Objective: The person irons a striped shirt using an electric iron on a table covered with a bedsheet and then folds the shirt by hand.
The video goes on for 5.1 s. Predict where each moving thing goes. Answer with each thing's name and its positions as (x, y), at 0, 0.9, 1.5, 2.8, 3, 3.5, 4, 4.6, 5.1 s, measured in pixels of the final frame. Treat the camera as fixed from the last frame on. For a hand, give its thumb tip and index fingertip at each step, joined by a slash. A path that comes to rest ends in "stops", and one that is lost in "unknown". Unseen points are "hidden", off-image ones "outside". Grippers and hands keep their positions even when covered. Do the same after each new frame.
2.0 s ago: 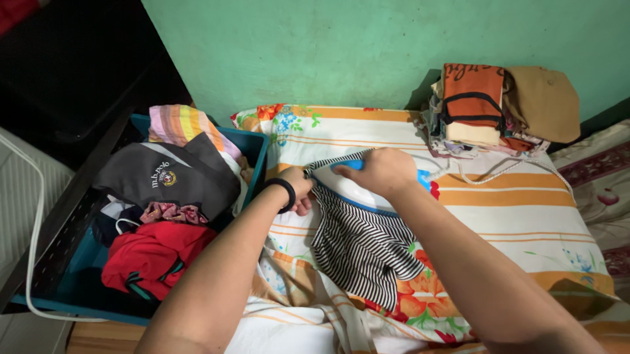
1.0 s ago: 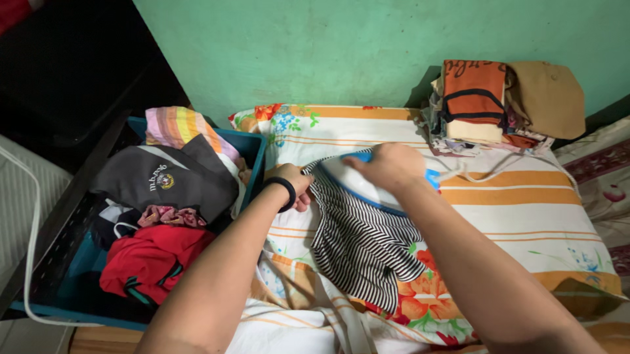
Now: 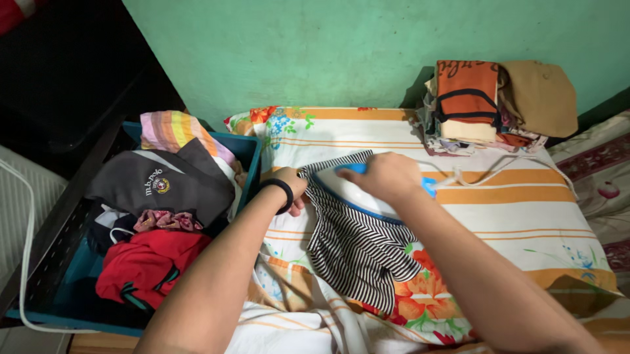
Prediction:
blue and white electric iron: (372, 193) (431, 192) (405, 173) (330, 175) (334, 176) (387, 195) (429, 216) (440, 240) (426, 244)
left hand: (301, 185)/(304, 194) (353, 151)/(349, 147) (337, 164)/(329, 151) (299, 177)/(306, 193) (300, 177)/(305, 191) (300, 174)/(304, 189) (332, 199)/(315, 198) (314, 214)/(304, 213) (309, 211)/(305, 212)
right hand: (338, 175)/(373, 181) (398, 189)/(417, 179) (373, 149)/(399, 153) (308, 152)/(336, 154) (316, 157)/(344, 155) (362, 179)/(388, 174) (386, 190)/(409, 186) (392, 208)/(411, 200) (371, 206)/(396, 198)

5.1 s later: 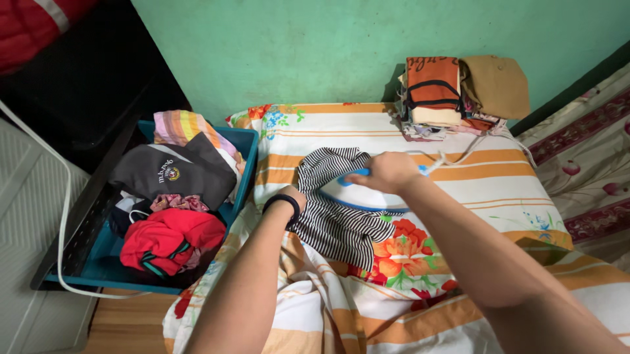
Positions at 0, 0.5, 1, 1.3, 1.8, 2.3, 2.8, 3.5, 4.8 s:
blue and white electric iron: (372, 191) (438, 200) (486, 200) (518, 201) (518, 201) (518, 201) (518, 201) (518, 201) (533, 200)
black and white striped shirt: (339, 211) (338, 206) (339, 203) (349, 201) (371, 213) (385, 188) (383, 137) (361, 167) (365, 167)
left hand: (298, 197)/(296, 199) (308, 193)/(293, 195) (311, 186)/(304, 195) (325, 178)/(320, 169) (360, 197)/(358, 189) (345, 136)/(345, 135) (326, 111)/(326, 112) (340, 196)/(327, 197) (422, 194)/(401, 172)
right hand: (347, 182)/(371, 176) (405, 184)/(433, 188) (439, 179)/(459, 160) (381, 203)/(390, 202) (397, 214)/(388, 195) (435, 185)/(442, 171) (416, 194)/(417, 184) (395, 232)/(399, 226) (478, 188)/(489, 181)

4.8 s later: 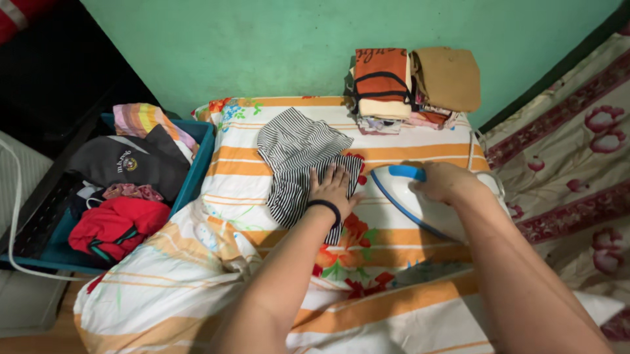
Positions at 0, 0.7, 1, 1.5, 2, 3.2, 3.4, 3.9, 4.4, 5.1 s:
blue and white electric iron: (433, 200) (425, 199) (367, 232) (341, 254) (284, 241) (275, 235) (266, 226) (265, 224) (276, 226) (262, 227)
left hand: (362, 193)/(347, 171) (377, 247)/(362, 207) (322, 241)/(318, 246) (277, 203)/(262, 202) (273, 205)/(263, 204) (271, 196)/(267, 193) (279, 192)/(270, 192) (269, 192)/(266, 189) (268, 193)/(268, 189) (268, 197)/(268, 195)
right hand: (412, 187)/(427, 180) (394, 180)/(410, 167) (340, 205)/(367, 197) (331, 221)/(361, 218) (286, 214)/(321, 211) (288, 207)/(324, 215) (280, 201)/(316, 212) (278, 203)/(315, 209) (289, 204)/(325, 210) (281, 219)/(319, 219)

